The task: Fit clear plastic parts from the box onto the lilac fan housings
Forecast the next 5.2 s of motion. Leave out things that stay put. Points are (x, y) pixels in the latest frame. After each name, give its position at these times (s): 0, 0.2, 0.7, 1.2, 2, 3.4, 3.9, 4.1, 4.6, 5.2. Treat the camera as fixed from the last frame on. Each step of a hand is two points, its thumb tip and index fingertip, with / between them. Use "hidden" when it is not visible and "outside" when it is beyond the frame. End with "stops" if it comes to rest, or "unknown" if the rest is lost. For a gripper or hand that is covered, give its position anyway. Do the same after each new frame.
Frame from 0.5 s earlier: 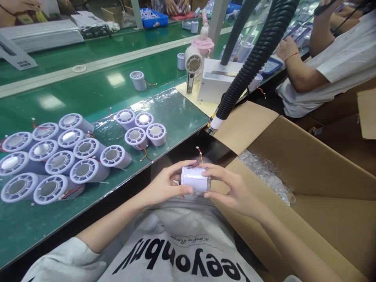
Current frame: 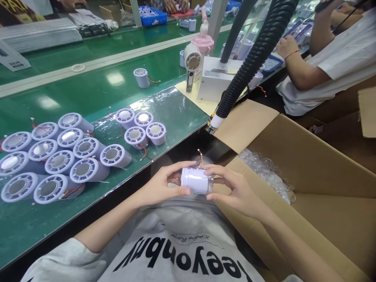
lilac fan housing: (194, 181) (196, 182) (196, 184) (197, 185) (194, 182) (123, 73) (120, 75) stops
lilac fan housing: (125, 118) (125, 118) (125, 118) (125, 118) (125, 118) (125, 118) (126, 121) (121, 116) (119, 116) (174, 180)
clear plastic sleeve: (203, 183) (204, 183) (204, 185) (204, 186) (201, 182) (123, 83) (124, 78) stops
clear plastic sleeve: hidden hidden hidden hidden hidden hidden hidden hidden (222, 168) (204, 172)
left hand: (192, 194)/(197, 163) (192, 204)/(200, 165) (192, 208)/(200, 168) (191, 208)/(201, 169) (191, 196)/(196, 164) (120, 81)/(116, 77) (130, 113)/(121, 120) (129, 120)/(125, 112) (120, 114)/(134, 121) (176, 150)/(185, 173)
right hand: (207, 197)/(204, 174) (208, 197)/(205, 173) (209, 189)/(206, 174) (210, 172)/(207, 183) (205, 198)/(200, 176) unknown

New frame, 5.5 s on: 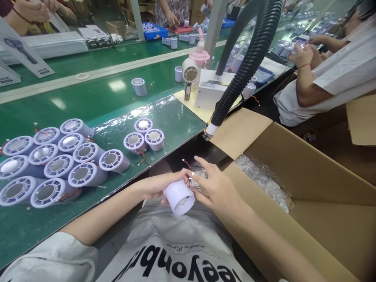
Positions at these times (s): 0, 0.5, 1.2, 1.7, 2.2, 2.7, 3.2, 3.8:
lilac fan housing: (179, 197) (183, 185) (187, 183) (189, 188) (206, 149) (205, 167) (207, 185) (204, 186)
clear plastic sleeve: (200, 179) (195, 185) (195, 184) (196, 189) (210, 152) (213, 169) (214, 187) (211, 187)
left hand: (188, 171)/(189, 188) (188, 204)/(191, 174) (187, 195)/(190, 168) (186, 209)/(194, 171) (205, 145)/(204, 138) (199, 180)/(204, 154) (199, 204)/(211, 170) (196, 205)/(208, 171)
right hand: (195, 188)/(186, 174) (194, 183)/(195, 192) (198, 197)/(194, 180) (201, 201)/(198, 179) (207, 159)/(212, 150) (209, 181)/(210, 168) (215, 195)/(213, 176) (216, 177)/(210, 183)

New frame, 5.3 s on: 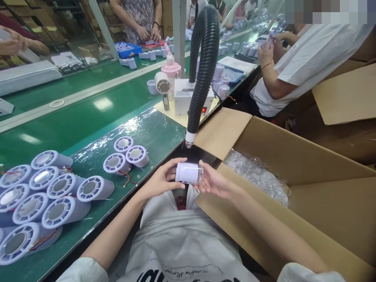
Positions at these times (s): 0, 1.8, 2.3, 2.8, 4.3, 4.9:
lilac fan housing: (187, 173) hidden (101, 110) stops
lilac fan housing: (117, 164) (117, 164) (115, 167) (114, 184) (175, 203) (176, 205)
clear plastic sleeve: (194, 175) hidden (102, 113) stops
clear plastic sleeve: hidden hidden hidden (203, 187) (176, 207) (177, 209)
right hand: (198, 161)/(190, 177) (223, 159)/(225, 159) unknown

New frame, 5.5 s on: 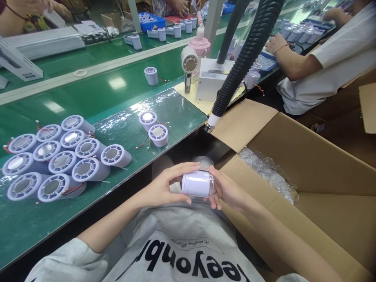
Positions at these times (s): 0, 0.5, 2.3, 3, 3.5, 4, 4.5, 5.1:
lilac fan housing: (196, 184) (193, 177) (136, 71) stops
lilac fan housing: (148, 120) (148, 120) (149, 122) (184, 174) (196, 173) (195, 178) (197, 180) (198, 181)
clear plastic sleeve: (203, 185) (199, 179) (137, 74) stops
clear plastic sleeve: hidden hidden hidden (203, 172) (205, 175) (204, 179) (205, 181) (205, 182)
left hand: (192, 206)/(201, 168) (191, 190)/(195, 161) (146, 129)/(152, 117) (193, 168)/(194, 168) (198, 190)/(199, 160) (195, 198)/(201, 159) (194, 201)/(202, 163) (193, 202)/(202, 164)
right hand: (205, 163)/(200, 184) (206, 189)/(201, 177) unknown

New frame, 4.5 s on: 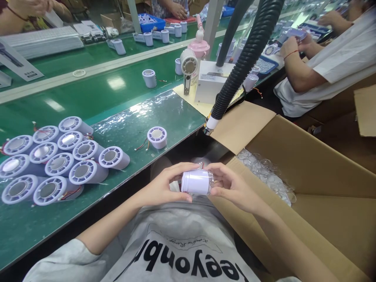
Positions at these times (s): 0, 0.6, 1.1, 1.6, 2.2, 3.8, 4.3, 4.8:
lilac fan housing: (196, 183) (197, 184) (198, 176) (201, 146) (199, 173) (130, 76) stops
lilac fan housing: (157, 137) (157, 137) (157, 137) (157, 137) (157, 137) (157, 137) (153, 132) (181, 178)
clear plastic sleeve: (203, 183) (203, 185) (204, 178) (203, 150) (204, 176) (131, 79) stops
clear plastic sleeve: hidden hidden hidden hidden hidden hidden (266, 158) (203, 168)
left hand: (193, 204)/(200, 166) (191, 205)/(200, 167) (194, 192)/(199, 155) (206, 150)/(204, 130) (198, 185)/(202, 158) (149, 99)/(156, 100) (153, 121)/(158, 130) (186, 164)/(185, 171)
right hand: (207, 190)/(204, 172) (210, 173)/(205, 179) (208, 162)/(198, 181) (210, 142)/(198, 146) (224, 182)/(207, 158) (244, 161)/(251, 166) (276, 148)/(258, 152) (201, 177)/(192, 161)

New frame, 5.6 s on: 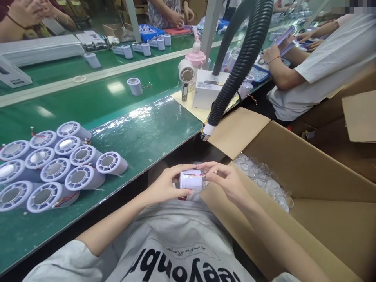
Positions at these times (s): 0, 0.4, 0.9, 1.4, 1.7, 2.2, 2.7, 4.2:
lilac fan housing: (192, 180) (193, 184) (193, 186) (193, 187) (193, 188) (195, 190) (195, 188) (132, 89)
clear plastic sleeve: (200, 180) (200, 184) (201, 187) (200, 187) (200, 189) (201, 190) (200, 189) (134, 92)
left hand: (194, 195)/(196, 167) (193, 205)/(199, 168) (190, 207)/(198, 171) (190, 208)/(198, 171) (189, 210)/(198, 172) (191, 208)/(198, 177) (190, 207)/(197, 171) (110, 94)/(97, 92)
right hand: (202, 178)/(204, 181) (201, 199)/(199, 178) (202, 197)/(200, 176) (204, 185)/(201, 177) (205, 178)/(202, 185) (207, 170)/(197, 202) (204, 202)/(198, 177) unknown

